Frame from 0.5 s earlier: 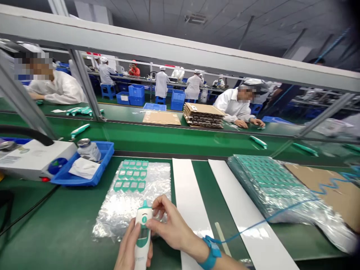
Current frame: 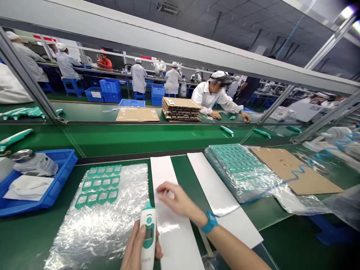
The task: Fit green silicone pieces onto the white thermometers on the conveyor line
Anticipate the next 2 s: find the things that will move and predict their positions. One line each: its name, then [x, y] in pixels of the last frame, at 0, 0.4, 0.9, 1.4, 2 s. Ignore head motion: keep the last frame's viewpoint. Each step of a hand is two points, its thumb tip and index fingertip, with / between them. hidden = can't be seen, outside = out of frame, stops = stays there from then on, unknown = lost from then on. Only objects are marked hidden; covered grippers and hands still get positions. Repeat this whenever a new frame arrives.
white and green thermometer: [148, 238] [158, 227] [157, 228] [158, 227] [144, 232]
green silicone screen frame: [148, 235] [158, 225] [157, 225] [159, 224] [150, 218]
left hand: [144, 221]/[154, 230] [156, 211]/[156, 211] [156, 210]/[158, 212] [156, 211]/[157, 212] [137, 212]/[152, 220]
right hand: [159, 196]/[158, 192] [175, 173]/[172, 173] [174, 171]/[174, 174] [174, 171]/[173, 174] [141, 213]/[147, 217]

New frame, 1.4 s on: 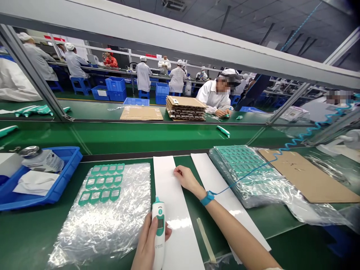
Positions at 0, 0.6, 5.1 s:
white and green thermometer: [159, 229] [141, 236] [101, 133]
white and green thermometer: [223, 131] [223, 131] outside
green silicone screen frame: [160, 224] [145, 222] hidden
green silicone screen frame: [115, 194] [115, 194] [91, 238]
left hand: [157, 213]/[158, 213] [137, 214]/[153, 222] outside
right hand: [176, 172]/[176, 175] [142, 216]/[148, 220] [98, 219]/[103, 223]

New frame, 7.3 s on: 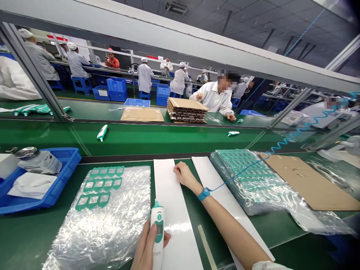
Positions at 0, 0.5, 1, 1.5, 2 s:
white and green thermometer: [157, 235] [157, 236] [141, 245] [137, 248] [136, 247]
green silicone screen frame: [159, 230] [158, 230] [142, 229] [138, 233] [137, 233]
left hand: [157, 230]/[155, 227] [157, 223]/[158, 224] [132, 223]/[149, 228] [130, 228]/[143, 221] [129, 228]/[141, 220]
right hand: [176, 169]/[175, 173] [175, 170]/[175, 173] [143, 223]/[150, 225] [134, 230]/[142, 233] [132, 228]/[141, 231]

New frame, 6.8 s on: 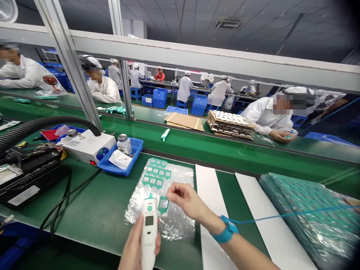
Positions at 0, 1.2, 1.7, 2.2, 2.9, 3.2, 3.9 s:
white and green thermometer: [149, 232] [187, 231] [200, 231] [199, 232] [199, 233] [201, 233] [188, 227]
green silicone screen frame: [163, 205] [187, 227] [201, 225] [200, 227] [200, 227] [202, 226] [188, 216]
left hand: [143, 213]/[157, 222] [188, 220]/[189, 225] [213, 260]/[195, 221] [210, 260]/[193, 222] [213, 263]/[195, 224] [202, 223]/[200, 223] [185, 210]/[194, 217]
right hand: [166, 194]/[170, 198] [193, 213]/[192, 197] [207, 178]/[203, 178] [206, 176]/[204, 178] [204, 179]/[203, 178] [206, 174]/[207, 176] [192, 206]/[195, 213]

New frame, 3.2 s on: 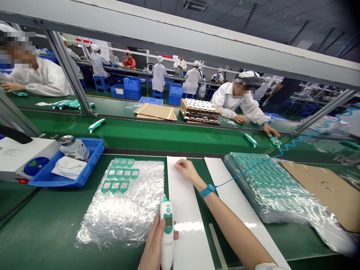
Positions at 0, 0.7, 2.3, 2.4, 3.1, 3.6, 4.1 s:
white and green thermometer: [166, 231] [149, 233] outside outside [137, 252] stops
green silicone screen frame: [168, 223] [150, 221] outside outside [138, 238] stops
left hand: [166, 222]/[169, 219] [145, 215]/[157, 219] outside unknown
right hand: [175, 166]/[176, 168] [150, 211]/[155, 216] [142, 216]/[149, 223] [142, 216]/[149, 222] [133, 235]/[143, 238] [136, 231]/[144, 235] [136, 231]/[145, 236]

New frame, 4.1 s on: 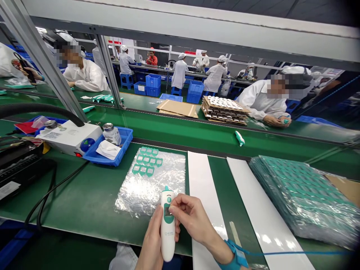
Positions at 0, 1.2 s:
left hand: [164, 205]/[174, 213] [169, 209]/[168, 206]

